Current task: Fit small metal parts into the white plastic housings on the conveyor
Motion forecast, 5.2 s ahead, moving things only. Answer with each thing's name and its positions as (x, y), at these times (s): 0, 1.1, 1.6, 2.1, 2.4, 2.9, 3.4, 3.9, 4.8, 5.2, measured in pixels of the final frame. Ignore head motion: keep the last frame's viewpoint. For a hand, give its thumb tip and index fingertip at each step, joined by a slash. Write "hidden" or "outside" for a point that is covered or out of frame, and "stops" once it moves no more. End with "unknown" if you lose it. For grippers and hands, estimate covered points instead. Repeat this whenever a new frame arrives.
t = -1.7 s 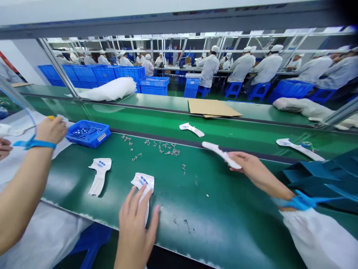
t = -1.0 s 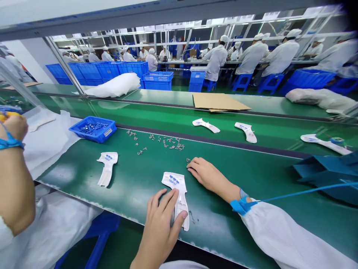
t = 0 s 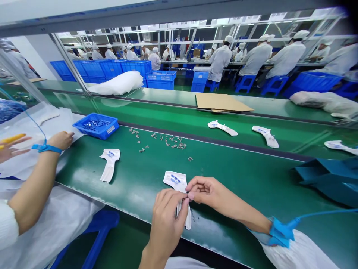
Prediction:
white plastic housing with blue buttons: (180, 191) (179, 195) (179, 193) (179, 193) (180, 193) (183, 194) (179, 196) (177, 196) (175, 199) (184, 196)
small metal spring: (187, 194) (183, 202) hidden hidden hidden hidden hidden hidden hidden hidden
small metal spring: hidden hidden (189, 159) (193, 162) (198, 162) (193, 177) (186, 201) (185, 202) (186, 204) hidden
left hand: (184, 200)/(189, 199) (189, 219)/(182, 193) (188, 217)/(181, 195) (186, 217)/(182, 195) (185, 216)/(182, 195) (185, 215)/(182, 195) (186, 215)/(182, 196) (187, 216)/(182, 196) (187, 215)/(182, 196) (183, 215)/(181, 193)
right hand: (187, 195)/(186, 193) (185, 199)/(189, 204) (191, 169)/(191, 170) (197, 161)/(196, 161) (202, 162)/(199, 161) (188, 166)/(186, 167) (188, 196)/(188, 202) (188, 199)/(189, 206) (186, 201)/(191, 198) (182, 206)/(182, 201)

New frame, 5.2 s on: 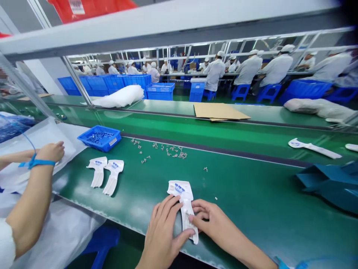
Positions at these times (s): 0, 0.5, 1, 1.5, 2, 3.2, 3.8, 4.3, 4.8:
white plastic housing with blue buttons: (185, 205) (233, 132) (352, 133) stops
white plastic housing with blue buttons: (113, 176) (118, 174) (200, 202) stops
small metal spring: hidden (208, 168) (208, 168) (203, 167) (213, 166) (216, 161) (217, 162) (236, 148) hidden
left hand: (187, 228)/(183, 204) (129, 192)/(127, 183) (201, 221)/(203, 207) (198, 169)/(198, 168) (208, 165)/(205, 168) (206, 165)/(209, 164) (207, 162)/(207, 169) (204, 157)/(205, 162) (188, 157)/(189, 157)
right hand: (185, 217)/(185, 212) (226, 140)/(224, 141) (208, 167)/(206, 168) (200, 169)/(199, 169) (210, 167)/(207, 168) (210, 164)/(208, 161) (212, 165)/(207, 160) (235, 154)/(228, 150) outside

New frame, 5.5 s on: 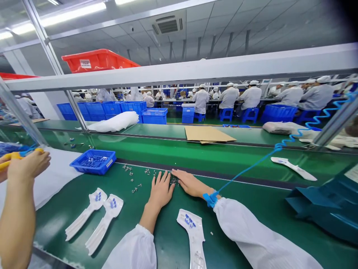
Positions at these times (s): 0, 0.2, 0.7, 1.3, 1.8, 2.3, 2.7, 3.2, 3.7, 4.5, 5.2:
small metal spring: hidden hidden (196, 188) (200, 191) (203, 191) (208, 197) (206, 193) (204, 189) stops
left hand: (173, 184)/(171, 173) (174, 185)/(169, 173) (182, 189)/(184, 188) (200, 195)/(202, 192) (201, 192)/(204, 193) (208, 198)/(208, 200) (205, 195)/(206, 195) (203, 190)/(202, 192) (203, 190)/(204, 192) (207, 191)/(205, 194) (208, 192)/(206, 194)
right hand: (180, 182)/(172, 175) (185, 188)/(179, 182) (202, 191)/(196, 185) (202, 193)/(199, 189) (205, 191)/(204, 189) (211, 200)/(209, 194) (209, 194)/(207, 191) (206, 190)/(203, 186) (206, 188)/(208, 186) (209, 189)/(211, 189) (205, 189)/(204, 188)

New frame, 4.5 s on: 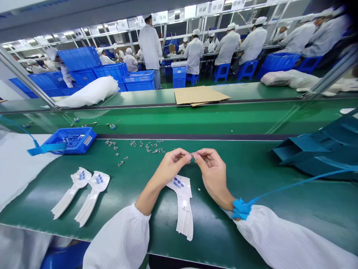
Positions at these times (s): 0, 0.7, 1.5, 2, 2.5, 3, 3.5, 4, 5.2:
small metal spring: (192, 155) (190, 155) (188, 157) (189, 162) (191, 159) (190, 160) (192, 160) hidden (184, 206)
left hand: (193, 156)/(191, 159) (194, 157)/(192, 160) (191, 159)/(189, 163) (192, 163)/(189, 167) (193, 160)/(191, 160) (193, 162)/(189, 159) (191, 166)/(189, 163) (175, 200)/(179, 199) (190, 234)/(185, 205)
right hand: (195, 154)/(198, 154) (191, 154)/(190, 153) (190, 158)/(190, 156) (190, 164)/(193, 162) (191, 163)/(193, 159) (188, 164)/(192, 161) (192, 159)/(192, 158) (198, 173)/(192, 172) (184, 207)/(190, 216)

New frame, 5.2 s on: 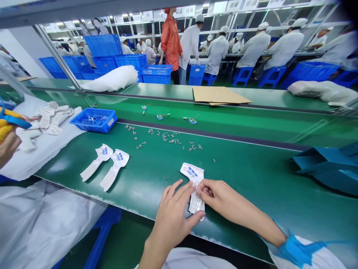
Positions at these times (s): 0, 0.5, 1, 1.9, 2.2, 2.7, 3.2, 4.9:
white plastic housing with blue buttons: (196, 187) (197, 187) (194, 185) (193, 183) (193, 183) (194, 184) (193, 184) (231, 97)
small metal spring: (214, 161) (214, 161) (210, 170) (198, 193) (198, 191) (197, 192) (197, 191) hidden
left hand: (200, 214)/(198, 189) (200, 213)/(197, 189) (194, 201)/(193, 187) (196, 200)/(201, 200) (195, 197)/(200, 192) (201, 204)/(194, 184) (198, 202)/(194, 185) unknown
right hand: (197, 190)/(201, 199) (198, 191)/(201, 193) (214, 163)/(212, 165) (195, 192)/(195, 193) (198, 186)/(200, 196) (197, 189)/(206, 197) (197, 188)/(198, 185) (201, 147)/(197, 147)

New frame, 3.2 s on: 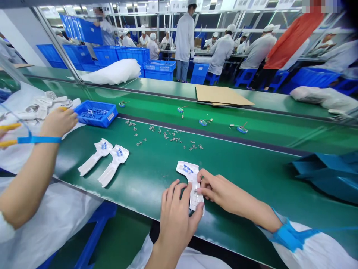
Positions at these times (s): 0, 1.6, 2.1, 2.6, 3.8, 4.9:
white plastic housing with blue buttons: (194, 185) (244, 97) stops
white plastic housing with blue buttons: (115, 164) hidden hidden hidden (203, 190) (203, 188)
small metal spring: hidden (191, 144) (193, 142) (204, 163) (204, 196) hidden
right hand: (197, 188)/(198, 185) (202, 147)/(198, 147) (201, 145)/(195, 145) (204, 167)/(203, 161) (206, 193)/(201, 189) (184, 148)/(183, 148)

